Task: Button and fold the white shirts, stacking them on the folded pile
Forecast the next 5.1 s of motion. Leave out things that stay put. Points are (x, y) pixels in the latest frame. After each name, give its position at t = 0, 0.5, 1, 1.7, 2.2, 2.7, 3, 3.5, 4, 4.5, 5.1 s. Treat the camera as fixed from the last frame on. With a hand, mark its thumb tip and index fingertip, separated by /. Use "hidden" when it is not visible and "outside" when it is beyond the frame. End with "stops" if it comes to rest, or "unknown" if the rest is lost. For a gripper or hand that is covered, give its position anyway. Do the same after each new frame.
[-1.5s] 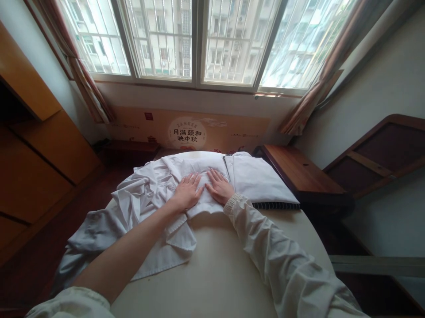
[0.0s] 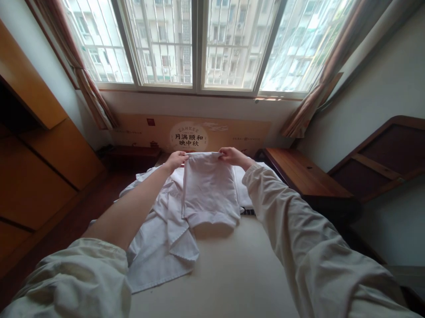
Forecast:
white folded shirt: (209, 188) (210, 152) (211, 204) (211, 206) (213, 207) (209, 203) (209, 202) (206, 201) (210, 200) (235, 184) (264, 182)
left hand: (192, 157)/(188, 157) (183, 144)/(184, 140) (190, 225)/(191, 219) (208, 212)/(206, 190) (212, 202)/(211, 186) (208, 188)/(202, 176) (202, 182)/(192, 172) (202, 175)/(192, 173) (208, 165)/(210, 167) (214, 144)/(218, 147) (251, 170)/(244, 170)
right hand: (221, 159)/(218, 158) (239, 157)/(234, 155) (233, 239)/(229, 234) (215, 216)/(220, 193) (218, 195)/(216, 180) (212, 188)/(215, 177) stops

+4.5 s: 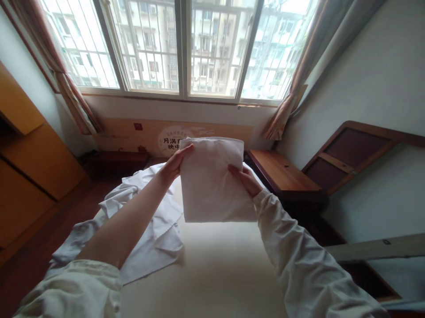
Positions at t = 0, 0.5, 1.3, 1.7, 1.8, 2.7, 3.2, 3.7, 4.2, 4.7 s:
white folded shirt: (214, 180) (242, 178) stops
white button-up shirt: (126, 221) (126, 221) (126, 221) (126, 221) (126, 221) (126, 221) (132, 229) (157, 227) (179, 228) (179, 227)
left hand: (195, 146)/(200, 148) (231, 169)/(226, 169) (237, 177)/(235, 166) (241, 174)/(233, 166) (242, 173)/(235, 165) (176, 195)/(174, 183) (134, 198)/(128, 197) (161, 200)/(164, 198) (186, 194)/(184, 193) (186, 193)/(183, 194)
right hand: (229, 168)/(227, 168) (248, 166)/(248, 166) (243, 174)/(242, 166) (245, 182)/(244, 174) (245, 182)/(244, 174) (205, 220)/(201, 203) (162, 212)/(168, 203) (205, 214)/(204, 217) (197, 206)/(198, 199) (199, 203)/(197, 197)

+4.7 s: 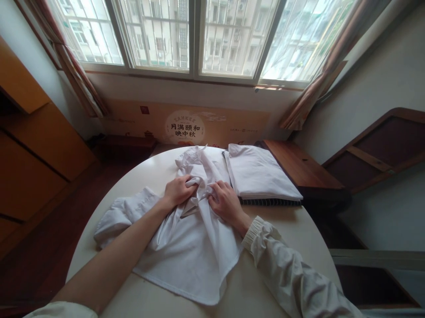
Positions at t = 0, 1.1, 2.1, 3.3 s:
white button-up shirt: (189, 223) (185, 223) (189, 221) (187, 214)
left hand: (196, 184)/(193, 184) (175, 183)/(173, 184) (174, 173)/(176, 169) (183, 170)/(176, 174)
right hand: (211, 196)/(208, 190) (217, 195)/(213, 192) (225, 188)/(235, 194) (214, 169)/(217, 164)

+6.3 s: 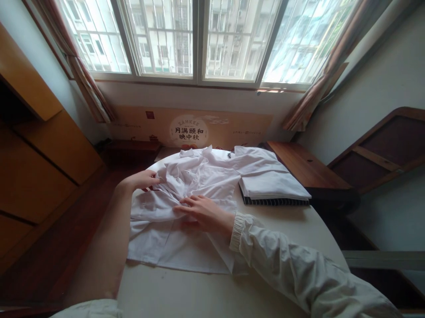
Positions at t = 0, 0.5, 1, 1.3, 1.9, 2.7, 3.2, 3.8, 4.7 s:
white button-up shirt: (189, 210) (187, 207) (185, 207) (184, 207) (183, 207) (194, 217) stops
left hand: (166, 185)/(161, 184) (162, 166)/(153, 171) (142, 175)/(141, 171) (136, 159)/(136, 155) (145, 179)/(145, 177) (189, 198)/(186, 197) (194, 158)/(190, 161) (196, 166)/(194, 167) (198, 166)/(199, 162)
right hand: (181, 226)/(173, 211) (190, 215)/(184, 203) (192, 214)/(184, 207) (193, 215)/(185, 209) (194, 217)/(186, 208) (234, 232)/(238, 230) (209, 165)/(211, 166) (205, 162)/(204, 163) (204, 164)/(202, 160)

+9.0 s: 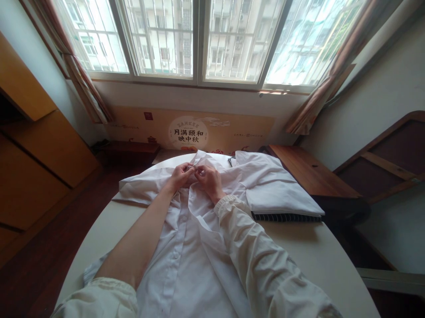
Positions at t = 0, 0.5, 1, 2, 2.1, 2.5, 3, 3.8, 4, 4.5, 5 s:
left hand: (197, 168)/(195, 169) (194, 165)/(193, 166) (186, 160)/(183, 156) (189, 164)/(189, 166) stops

